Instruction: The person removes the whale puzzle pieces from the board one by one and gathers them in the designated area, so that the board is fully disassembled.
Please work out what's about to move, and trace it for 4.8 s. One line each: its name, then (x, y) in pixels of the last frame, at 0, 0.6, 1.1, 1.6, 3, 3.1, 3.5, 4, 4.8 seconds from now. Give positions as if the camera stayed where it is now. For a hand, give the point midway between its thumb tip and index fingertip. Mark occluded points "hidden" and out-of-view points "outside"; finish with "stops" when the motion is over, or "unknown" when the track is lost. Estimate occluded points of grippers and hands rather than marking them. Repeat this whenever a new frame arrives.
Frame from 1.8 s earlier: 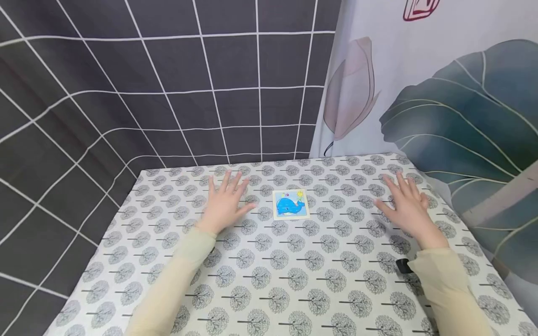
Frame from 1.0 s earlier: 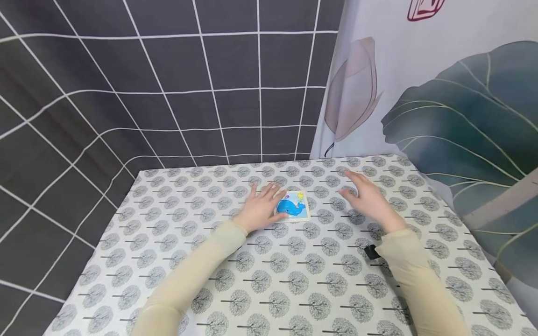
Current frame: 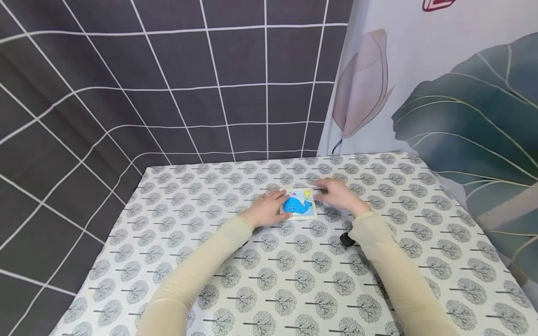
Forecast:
yellow sun puzzle piece: (308, 193) (308, 193) (308, 193) (307, 193) (316, 184) (324, 182) (358, 175) (398, 179) (405, 184)
right hand: (317, 190) (309, 195) (308, 197) (308, 197) (321, 184) (328, 182) (365, 173) (406, 177) (413, 185)

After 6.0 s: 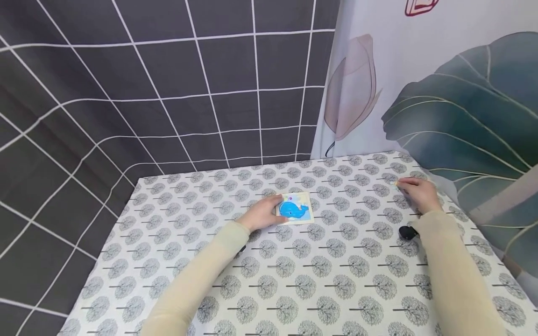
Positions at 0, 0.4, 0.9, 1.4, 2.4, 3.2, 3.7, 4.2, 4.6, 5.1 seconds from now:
right hand: (404, 181) (408, 179) (383, 175) (338, 184) (303, 198) (299, 200) stops

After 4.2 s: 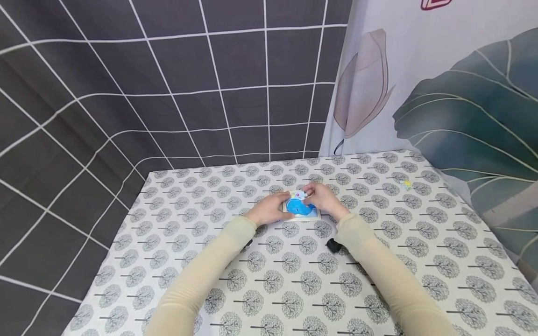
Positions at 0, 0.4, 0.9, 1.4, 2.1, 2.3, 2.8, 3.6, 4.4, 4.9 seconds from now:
puzzle piece with purple spot: (299, 195) (300, 195) (301, 195) (300, 196) (299, 195) (299, 195) (299, 195) (299, 195) (307, 187) (342, 182)
right hand: (306, 197) (306, 197) (307, 199) (308, 198) (308, 196) (308, 195) (307, 195) (308, 193) (316, 188) (351, 181)

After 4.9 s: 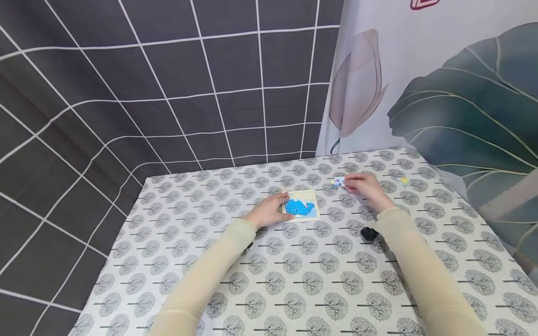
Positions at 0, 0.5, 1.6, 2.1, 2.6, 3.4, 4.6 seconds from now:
puzzle piece with purple spot: (340, 181) (370, 179) (392, 184) stops
right hand: (349, 180) (380, 177) (403, 181) (404, 182) (405, 182) (401, 183) (400, 184)

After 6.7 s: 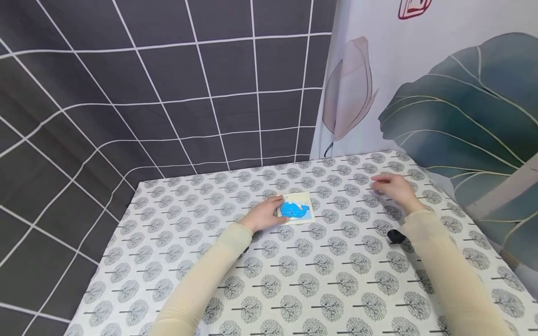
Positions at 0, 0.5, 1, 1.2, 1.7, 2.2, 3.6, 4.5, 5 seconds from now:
right hand: (376, 182) (337, 186) (311, 192) (305, 194) (295, 199) (292, 201) (290, 202) stops

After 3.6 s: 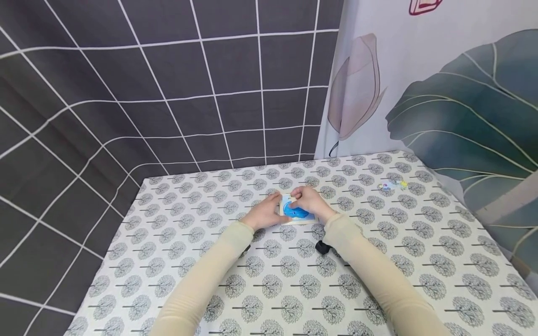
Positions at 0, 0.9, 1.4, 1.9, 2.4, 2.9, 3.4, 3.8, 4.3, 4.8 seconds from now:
pale blue corner puzzle piece: (287, 201) (286, 199) (287, 198) (287, 196) (296, 188) (336, 179) (357, 178) (362, 184) (366, 185) (367, 185)
right hand: (293, 202) (291, 199) (291, 200) (291, 196) (301, 187) (343, 178) (362, 177) (368, 181) (375, 181) (377, 182)

